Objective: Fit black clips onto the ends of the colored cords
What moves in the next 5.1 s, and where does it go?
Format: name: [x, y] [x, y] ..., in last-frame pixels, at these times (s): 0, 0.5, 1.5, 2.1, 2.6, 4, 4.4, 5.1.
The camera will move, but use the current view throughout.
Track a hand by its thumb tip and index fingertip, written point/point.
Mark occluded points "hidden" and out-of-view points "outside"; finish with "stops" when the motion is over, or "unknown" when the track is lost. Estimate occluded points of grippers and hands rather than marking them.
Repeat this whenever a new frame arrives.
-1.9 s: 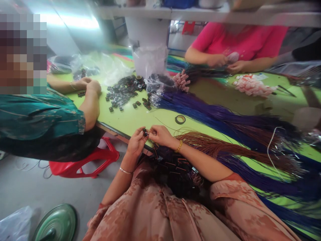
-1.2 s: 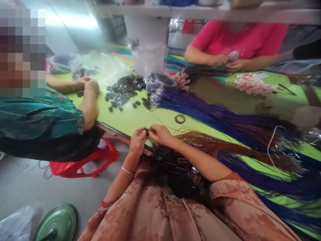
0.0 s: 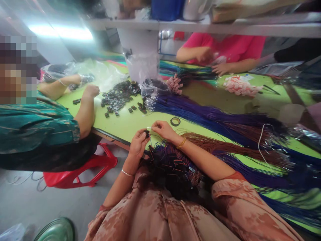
small black clip: [147, 134] [147, 134] [148, 134] [144, 141] hidden hidden hidden hidden
bundle of brown, blue and purple cords with black clips: [203, 145] [203, 145] [203, 145] [203, 145] [209, 158] [218, 206] outside hidden
left hand: [146, 133]/[145, 130] [146, 133]/[145, 130] [149, 134]/[146, 132] [144, 138]/[146, 137] unknown
right hand: [152, 128]/[153, 130] [153, 134]/[154, 136] [153, 134]/[153, 136] [165, 129]/[164, 128] [203, 183]/[194, 151] [180, 177]/[178, 163] [182, 186]/[181, 181] [211, 210]/[200, 195]

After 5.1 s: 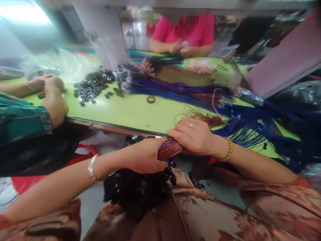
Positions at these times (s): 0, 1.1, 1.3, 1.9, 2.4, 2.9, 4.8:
bundle of brown, blue and purple cords with black clips: [172, 147] [153, 101] [152, 97] [147, 91] [144, 96] [142, 102] [149, 103]
roll of black tape: [151, 99] [151, 99] [151, 99] [150, 99] [150, 100] [147, 103] [147, 111]
left hand: [165, 164]/[169, 152] [161, 123]/[160, 121] [140, 104]/[147, 100] [143, 107]/[141, 108] [145, 108]/[143, 108] [144, 109]/[141, 108] [142, 111]/[142, 111]
right hand: [172, 140]/[166, 136] [165, 117]/[163, 114] [163, 121]/[161, 117] [155, 102]/[153, 101] [149, 91]/[152, 99] [145, 93]/[150, 103] [145, 107]/[148, 107]

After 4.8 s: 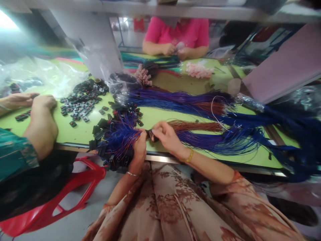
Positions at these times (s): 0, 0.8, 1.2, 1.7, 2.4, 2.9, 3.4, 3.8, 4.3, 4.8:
bundle of brown, blue and purple cords with black clips: [158, 135] [162, 133] [161, 134] [161, 131] [163, 130] [161, 132] [166, 130] [161, 129] [158, 131] [157, 130]
roll of black tape: [153, 136] [153, 150] [154, 147] [144, 125] [156, 140] [152, 149] [208, 152] [215, 149] [230, 140] [233, 151]
left hand: [145, 131]/[144, 130] [151, 145]/[150, 143] [156, 145]/[152, 140] [152, 136]/[148, 132] [150, 133]/[148, 129] [152, 133]/[149, 134] [199, 144]/[191, 135] [209, 142]/[199, 130] [202, 142]/[201, 138] [203, 138]/[201, 134]
right hand: [151, 131]/[153, 130] [152, 148]/[153, 147] [154, 150]/[153, 149] [143, 128]/[146, 130] [155, 129]/[158, 131] [149, 156]/[157, 162] [201, 149]/[194, 151] [207, 144]/[201, 146] [221, 131]/[215, 134] [226, 140]/[220, 141]

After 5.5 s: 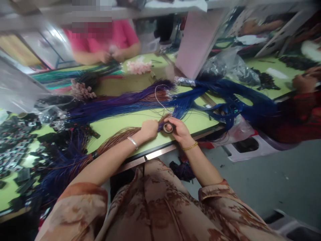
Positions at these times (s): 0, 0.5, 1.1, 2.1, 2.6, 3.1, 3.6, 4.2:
bundle of brown, blue and purple cords with black clips: [113, 143] [111, 147] [113, 150] [110, 154] [112, 155] [110, 156] [105, 151] [110, 156]
roll of black tape: [168, 127] [157, 126] [158, 131] [155, 128] [149, 124] [163, 141] [152, 128] [149, 125]
left hand: [155, 131]/[155, 127] [153, 136]/[154, 133] [159, 137]/[160, 137] [158, 138]/[154, 133] [157, 142]/[155, 138] [155, 140]/[151, 135] [155, 135]/[155, 129] [155, 140]/[157, 136]
right hand: [167, 119]/[165, 121] [157, 124]/[154, 127] [161, 119]/[158, 113] [161, 136]/[161, 140] [150, 129]/[148, 125] [165, 134]/[170, 135] [157, 137]/[157, 135] [147, 128]/[147, 126]

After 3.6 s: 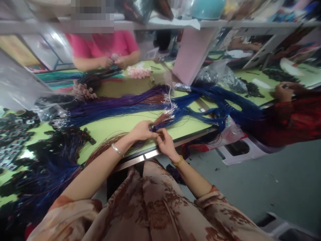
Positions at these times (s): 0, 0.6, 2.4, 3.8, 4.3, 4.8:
bundle of brown, blue and purple cords with black clips: [106, 149] [110, 155] [114, 153] outside [216, 173] [200, 160]
roll of black tape: [152, 128] [149, 126] [143, 123] stops
white tie string: [170, 97] [170, 97] [181, 106] hidden hidden hidden
left hand: [155, 135]/[155, 129] [154, 139]/[156, 137] [98, 173]/[96, 152] outside [181, 185]/[185, 177] [159, 171]/[162, 166]
right hand: [157, 137]/[156, 135] [147, 128]/[147, 126] [178, 85]/[179, 89] unknown

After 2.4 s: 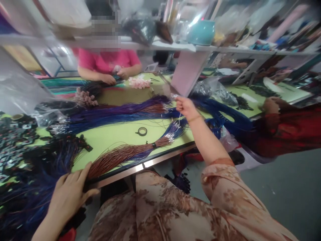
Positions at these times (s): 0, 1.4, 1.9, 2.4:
bundle of brown, blue and purple cords with black clips: [113, 161] outside [215, 183] [198, 169]
left hand: [95, 182]/[95, 159] outside [181, 196]/[184, 186] [158, 180]/[161, 175]

